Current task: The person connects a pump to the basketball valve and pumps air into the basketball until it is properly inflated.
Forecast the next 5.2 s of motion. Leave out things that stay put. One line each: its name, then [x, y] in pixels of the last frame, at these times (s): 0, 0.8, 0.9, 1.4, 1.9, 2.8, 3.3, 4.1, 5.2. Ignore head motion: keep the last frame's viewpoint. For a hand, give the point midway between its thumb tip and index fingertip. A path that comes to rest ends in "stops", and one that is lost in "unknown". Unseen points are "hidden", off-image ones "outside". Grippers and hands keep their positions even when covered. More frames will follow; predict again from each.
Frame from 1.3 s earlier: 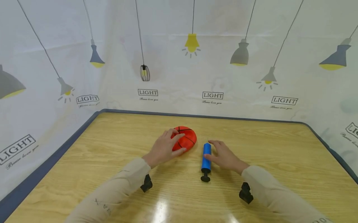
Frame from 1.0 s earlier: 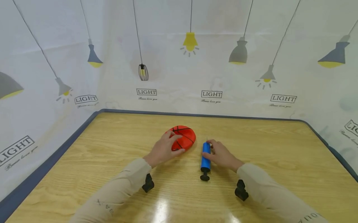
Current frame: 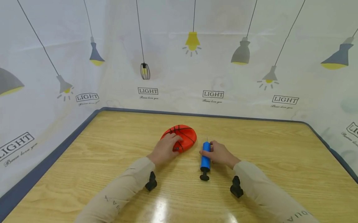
small red deflated basketball: [180, 138] [179, 134] [179, 134] [179, 133] [179, 132] [179, 131] [180, 132] [185, 135] [187, 136]
blue hand pump with black plunger: [206, 157] [209, 158] [209, 158] [210, 157] [210, 157] [211, 157] [213, 157] [218, 157] [219, 163]
left hand: [181, 145] [180, 141] [180, 140] [180, 138] [179, 137] [179, 131] [177, 135] [180, 132] [185, 135]
right hand: [205, 145] [204, 147] [205, 147] [206, 147] [207, 147] [208, 146] [208, 145] [209, 145] [205, 153]

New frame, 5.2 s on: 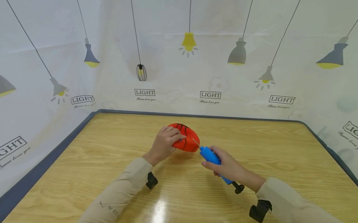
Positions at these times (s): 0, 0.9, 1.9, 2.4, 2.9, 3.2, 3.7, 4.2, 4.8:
small red deflated basketball: [184, 138] [186, 140] [193, 146] [191, 145] [190, 142] [187, 142] [185, 142] [196, 151] [191, 141]
blue hand pump with black plunger: [216, 165] [219, 162] [227, 159] [225, 157] [223, 156] [221, 157] [218, 158] [224, 157] [226, 158]
left hand: [182, 136] [186, 140] [193, 145] [193, 144] [192, 142] [193, 142] [190, 142] [190, 141] [191, 138]
right hand: [202, 155] [203, 155] [211, 157] [213, 159] [210, 158] [208, 158] [204, 158] [210, 155] [210, 154]

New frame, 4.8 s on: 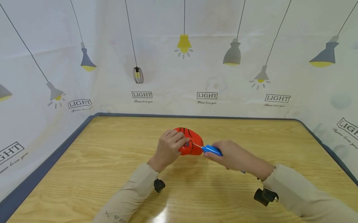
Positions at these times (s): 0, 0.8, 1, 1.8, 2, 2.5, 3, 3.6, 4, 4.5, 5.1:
small red deflated basketball: [188, 141] [186, 139] [185, 142] [183, 143] [183, 144] [182, 145] [182, 146] [183, 138] [188, 143] stops
blue hand pump with black plunger: [223, 157] [221, 157] [221, 158] [217, 164] [217, 162] [215, 168] [215, 171] [216, 168] [220, 170] [223, 167] [224, 169]
left hand: [188, 139] [190, 139] [191, 140] [190, 142] [192, 144] [191, 145] [191, 147] [188, 136] [188, 140] [187, 134] [186, 136]
right hand: [207, 154] [210, 157] [208, 158] [200, 159] [204, 161] [197, 158] [195, 160] [196, 153] [199, 157] [202, 155] [204, 158]

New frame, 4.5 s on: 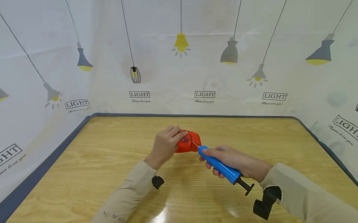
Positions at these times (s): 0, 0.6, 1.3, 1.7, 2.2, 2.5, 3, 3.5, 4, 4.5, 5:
blue hand pump with black plunger: [220, 165] [222, 167] [223, 166] [224, 171] [227, 169] [225, 169] [222, 162] [218, 161] [218, 163] [215, 164] [212, 161]
left hand: [185, 133] [184, 135] [186, 134] [187, 136] [185, 136] [186, 138] [188, 138] [192, 140] [193, 143] [194, 144] [192, 141]
right hand: [200, 154] [202, 157] [203, 155] [206, 161] [209, 156] [208, 157] [206, 156] [203, 158] [201, 159] [198, 158] [195, 151]

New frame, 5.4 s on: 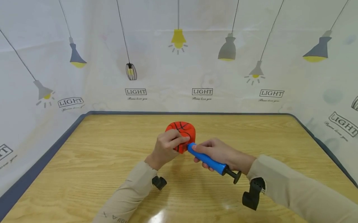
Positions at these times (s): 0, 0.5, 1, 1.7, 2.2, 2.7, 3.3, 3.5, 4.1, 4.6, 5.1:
small red deflated basketball: [180, 136] [183, 137] [183, 137] [183, 139] [182, 138] [175, 135] [175, 137] [177, 138] [177, 131] [171, 127] [169, 133]
blue hand pump with black plunger: [209, 159] [211, 161] [211, 159] [217, 163] [216, 159] [208, 153] [207, 151] [208, 153] [208, 145] [203, 142] [199, 149]
left hand: [189, 139] [192, 141] [191, 139] [192, 139] [191, 139] [183, 136] [181, 136] [182, 137] [189, 141] [209, 139] [203, 144]
right hand: [191, 149] [194, 152] [194, 149] [199, 151] [202, 148] [210, 152] [214, 158] [214, 156] [215, 149] [209, 145] [204, 152]

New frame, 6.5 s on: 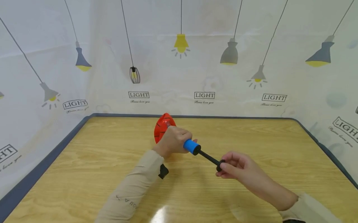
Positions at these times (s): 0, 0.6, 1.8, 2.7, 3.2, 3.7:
small red deflated basketball: [165, 130] [170, 130] [166, 130] [163, 132] [163, 131] [176, 129]
blue hand pump with black plunger: [186, 143] [192, 143] [184, 139] [187, 143] [186, 140] [194, 142]
right hand: [218, 161] [211, 155] [225, 170] [217, 168] [216, 164] [211, 156]

